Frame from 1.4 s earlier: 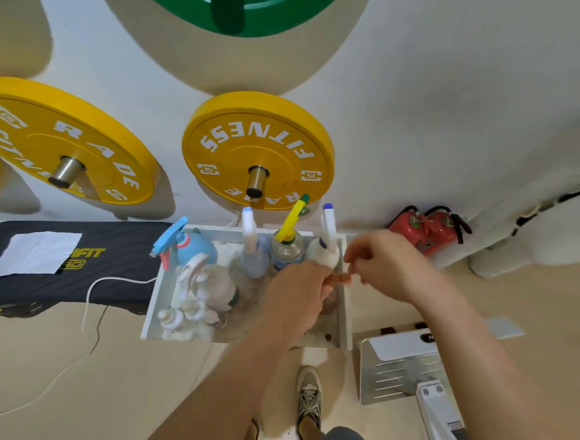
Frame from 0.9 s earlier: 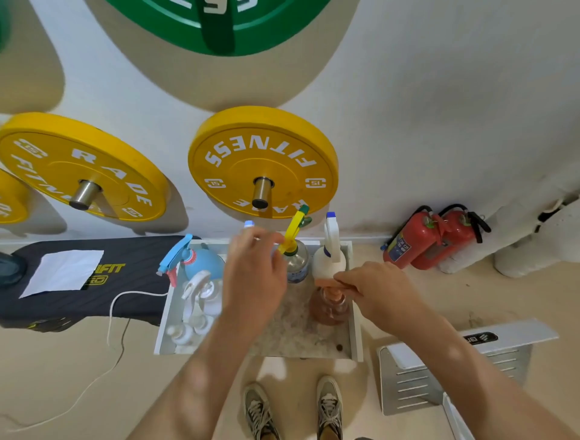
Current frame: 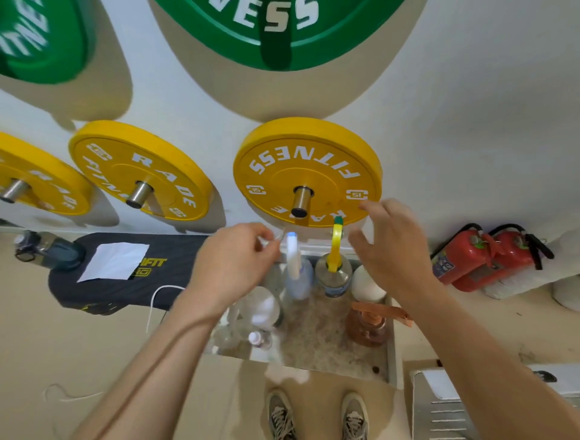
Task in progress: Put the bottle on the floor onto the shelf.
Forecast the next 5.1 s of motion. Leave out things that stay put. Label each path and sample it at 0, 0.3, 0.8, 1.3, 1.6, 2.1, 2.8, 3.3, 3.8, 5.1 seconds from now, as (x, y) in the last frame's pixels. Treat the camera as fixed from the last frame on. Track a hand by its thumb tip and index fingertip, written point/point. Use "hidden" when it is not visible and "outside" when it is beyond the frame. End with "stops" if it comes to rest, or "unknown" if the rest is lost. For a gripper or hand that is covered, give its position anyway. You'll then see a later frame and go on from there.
cream round spray bottle: (259, 307) (257, 309) (264, 275) (254, 254) (255, 263) (254, 263) (262, 260) stops
small white bottle: hidden hidden (237, 299) (237, 299) (237, 299) (237, 299) (237, 299) (235, 297) (222, 291) (222, 291)
small white bottle: (238, 330) (238, 330) (238, 330) (238, 330) (238, 330) (238, 330) (238, 330) (238, 330) (239, 319) (215, 309)
small white bottle: (224, 337) (224, 337) (224, 337) (224, 337) (224, 337) (224, 337) (224, 337) (224, 337) (224, 337) (206, 328)
tiny white-capped bottle: (257, 338) (257, 338) (257, 338) (257, 338) (257, 338) (257, 338) (257, 338) (257, 338) (253, 329) (242, 293)
left hand: (280, 238)/(275, 239) (253, 296)/(244, 291) (255, 278)/(258, 281) (217, 249)/(211, 246) (221, 260)/(232, 254) (229, 246)/(226, 226) (186, 278)/(197, 263) (236, 295)/(240, 286) (210, 299)/(209, 278) (217, 326)/(203, 306)
right hand: (350, 220)/(360, 204) (300, 276)/(283, 266) (289, 270)/(286, 263) (239, 267)/(252, 215) (262, 249)/(253, 230) (256, 250)/(249, 228) (252, 267)/(245, 250) (240, 351)/(246, 314) (238, 327)/(241, 311) (239, 292)/(242, 287)

